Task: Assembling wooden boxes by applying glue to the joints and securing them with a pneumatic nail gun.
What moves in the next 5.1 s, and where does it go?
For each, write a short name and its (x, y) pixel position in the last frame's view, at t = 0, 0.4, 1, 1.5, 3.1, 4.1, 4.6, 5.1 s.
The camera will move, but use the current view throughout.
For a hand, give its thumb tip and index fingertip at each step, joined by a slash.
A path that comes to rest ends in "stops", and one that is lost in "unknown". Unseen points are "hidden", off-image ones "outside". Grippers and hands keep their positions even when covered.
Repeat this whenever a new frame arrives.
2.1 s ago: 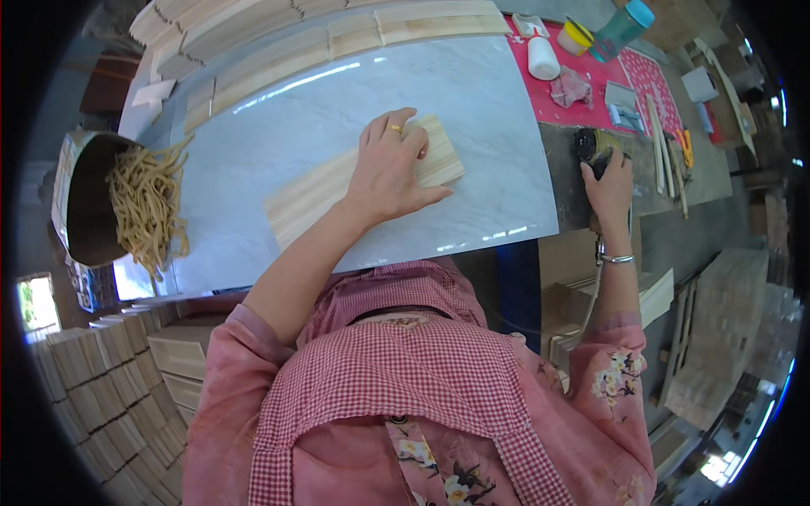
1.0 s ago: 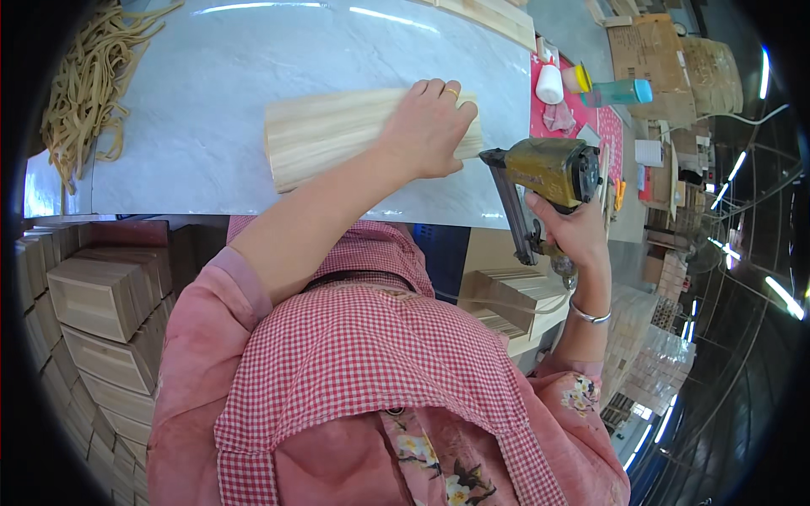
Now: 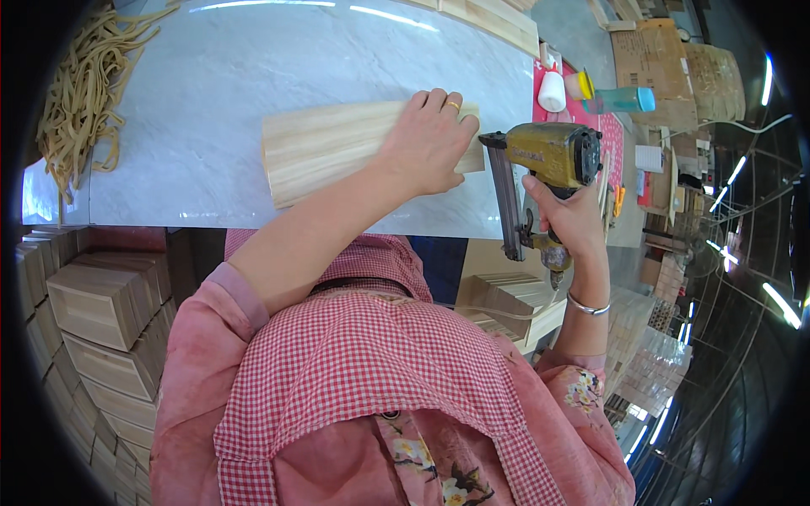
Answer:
wooden box with bottom panel: (370, 145) (368, 147) (368, 149) (369, 145) (422, 113) stops
yellow pneumatic nail gun: (547, 172) (546, 162) (546, 127) (546, 131) (535, 167) (454, 211) (454, 179) (442, 160)
left hand: (454, 167)/(458, 128) (456, 162)/(458, 123) (456, 163)/(458, 118) (445, 174)/(443, 119) (355, 157)/(349, 118) (351, 166)/(334, 127) (354, 168)/(329, 133) (355, 170)/(327, 134)
right hand: (528, 180)/(536, 179) (535, 174)/(542, 172) (528, 133)/(539, 140) (527, 139)/(537, 141) (510, 187)/(523, 173) (424, 228)/(439, 222) (429, 208)/(446, 187) (416, 188)/(431, 153)

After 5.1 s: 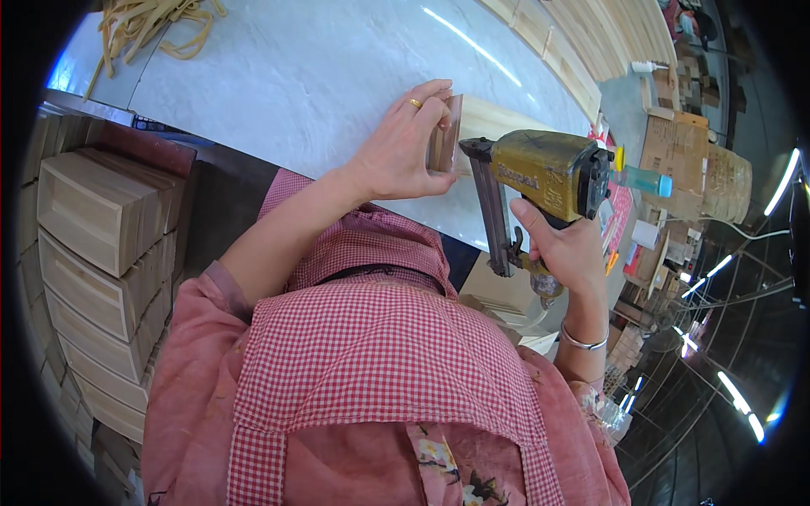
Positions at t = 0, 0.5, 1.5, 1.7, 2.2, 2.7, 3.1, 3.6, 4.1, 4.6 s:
wooden box with bottom panel: (500, 139) (493, 146) (493, 146) (495, 150) (480, 153) (480, 151) (522, 136) (415, 62) (192, 27) (133, 482)
yellow pneumatic nail gun: (539, 194) (556, 140) (615, 155) (625, 166) (619, 153) (619, 156) (608, 234) (574, 243) hidden hidden
left hand: (444, 170)/(440, 129) (420, 166)/(411, 145) (459, 168)/(455, 134) (495, 179)/(509, 144) (490, 177)/(507, 140) (491, 175)/(508, 139) (515, 151)/(509, 109) (383, 79)/(367, 64) (148, 160)/(145, 124) (153, 492)/(150, 489)
right hand: (515, 208)/(528, 184) (536, 175)/(550, 153) (581, 166)/(588, 166) (589, 174)/(595, 174) (577, 170)/(584, 164) (581, 172)/(587, 169) (581, 240)/(592, 234) (562, 242)/(576, 242) (552, 175)/(567, 172) (497, 116)/(518, 102)

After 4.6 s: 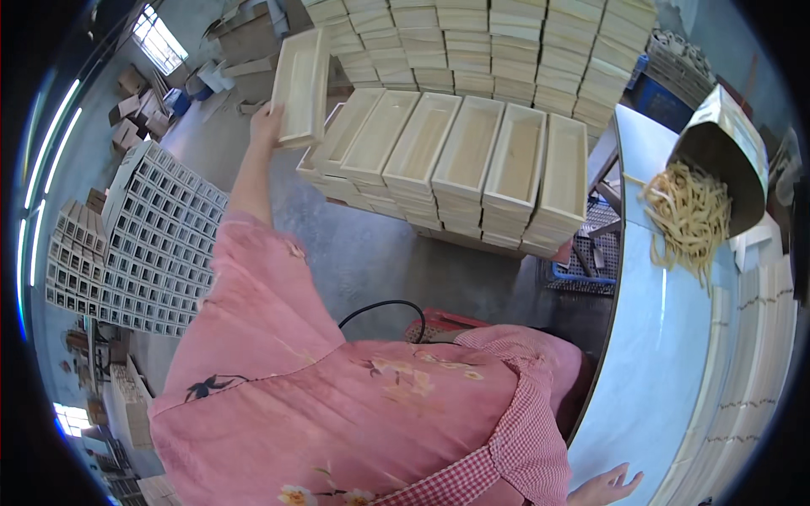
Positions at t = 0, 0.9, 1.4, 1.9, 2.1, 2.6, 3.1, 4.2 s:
wooden box with bottom panel: (300, 89) (310, 126) (317, 125) hidden hidden hidden hidden hidden
foldable grooved wooden frame strip: (709, 386) (709, 386) (709, 386) (709, 386) (709, 386) (682, 422) (671, 452) (654, 442)
left hand: (282, 106)/(280, 103) (292, 137)/(296, 138) (279, 128)/(291, 126) (269, 113)/(257, 105) (310, 81)/(306, 74) (664, 256)/(693, 253) (700, 314)/(720, 324) (660, 321)/(670, 325)
right hand: (625, 465)/(636, 473) (645, 400)/(664, 390) (625, 404)/(648, 393) (639, 443)/(658, 443) (639, 488)/(656, 491) (632, 492)/(643, 493) outside (608, 499)/(618, 489)

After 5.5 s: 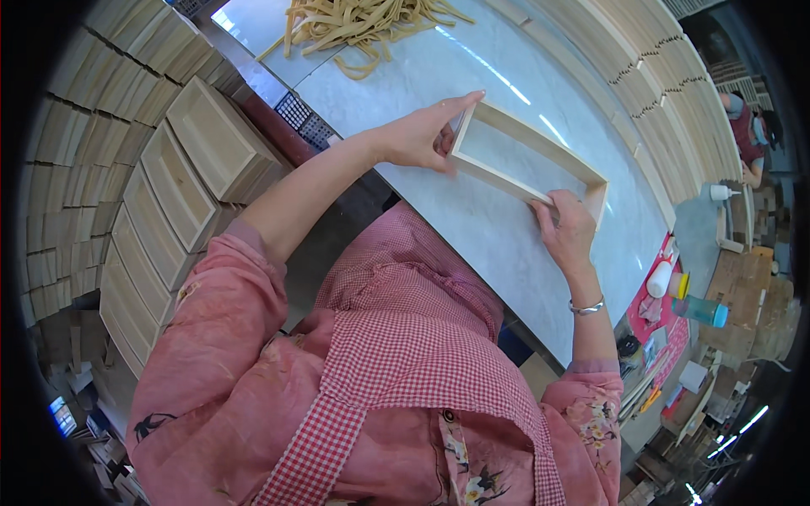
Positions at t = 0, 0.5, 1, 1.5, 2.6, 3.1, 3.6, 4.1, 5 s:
foldable grooved wooden frame strip: (528, 161) (529, 159) (503, 189) (529, 195) (526, 190) (533, 194) (535, 199) (529, 197) (513, 203)
tan rubber band: hidden hidden (377, 56) (522, 113) (519, 232) (522, 224) (523, 233) (523, 230) (482, 162)
left hand: (450, 166)/(482, 100) (464, 162)/(484, 110) (470, 200)/(491, 158) (459, 202)/(481, 126) (441, 192)/(466, 125) (447, 176)/(475, 122) (458, 162)/(462, 162) (459, 157)/(460, 142) (422, 150)/(430, 146)
right hand: (538, 207)/(547, 200) (471, 185)/(464, 156) (391, 64)/(390, 60) (535, 110)/(532, 111) (603, 276)/(614, 260) (585, 260)/(594, 237) (588, 266)/(599, 241) (587, 267)/(594, 252) (639, 271)/(649, 269)

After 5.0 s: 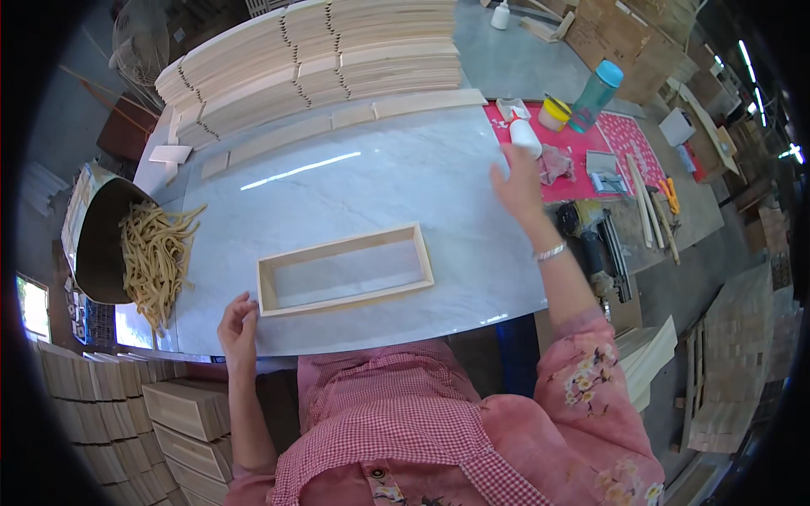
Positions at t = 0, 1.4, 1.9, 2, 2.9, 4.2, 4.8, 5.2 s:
foldable grooved wooden frame strip: (344, 269) (351, 255) (354, 254) (353, 253) (340, 259) stops
white glue bottle with red nozzle: (524, 137) (307, 284) (300, 289) (298, 287) hidden (483, 217) (482, 258) (324, 294)
left hand: (254, 316)/(254, 309) (395, 312)/(389, 290) (398, 314)/(394, 295) (397, 313)/(393, 294) (393, 311)/(386, 285) (393, 316)/(383, 289) (390, 318)/(384, 299) (400, 318)/(394, 302)
right hand: (495, 167)/(500, 153) (328, 274)/(330, 234) (322, 284)/(318, 237) (320, 284)/(315, 239) unknown

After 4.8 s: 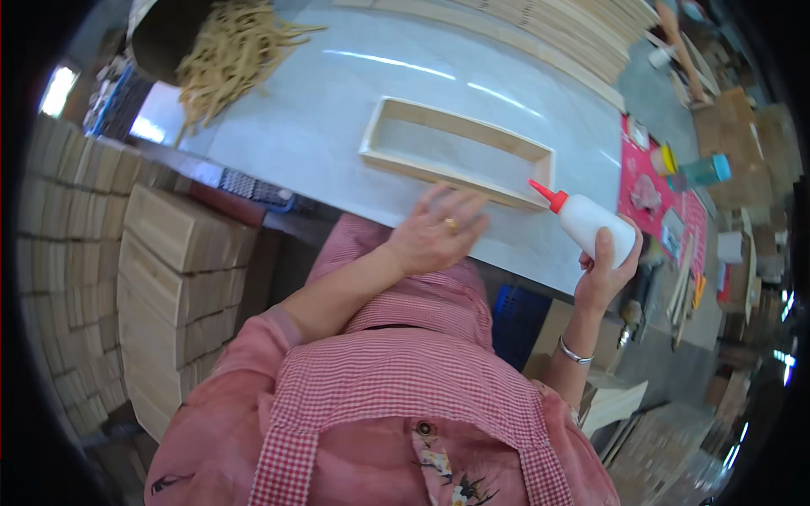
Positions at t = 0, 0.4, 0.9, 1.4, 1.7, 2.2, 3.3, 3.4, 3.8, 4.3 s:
white glue bottle with red nozzle: (594, 226) (458, 167) (509, 186) (575, 225) (599, 242) (628, 210) (639, 169) stops
left hand: (471, 230)/(480, 209) (476, 236)/(481, 217) (481, 236)/(479, 215) (477, 235)/(475, 214) (472, 234)/(472, 213) (468, 235)/(471, 212) (480, 237)/(488, 219) (479, 236)/(489, 217) (478, 243)/(496, 222) (454, 236)/(464, 217)
right hand: (593, 233)/(613, 218) (461, 171)/(491, 141) (509, 188)/(537, 164) (578, 226)/(602, 212) (605, 242)/(625, 232) (632, 213)/(646, 215) (381, 194)/(370, 151) (381, 195)/(371, 152) (384, 200)/(378, 154) (650, 197)/(656, 196)

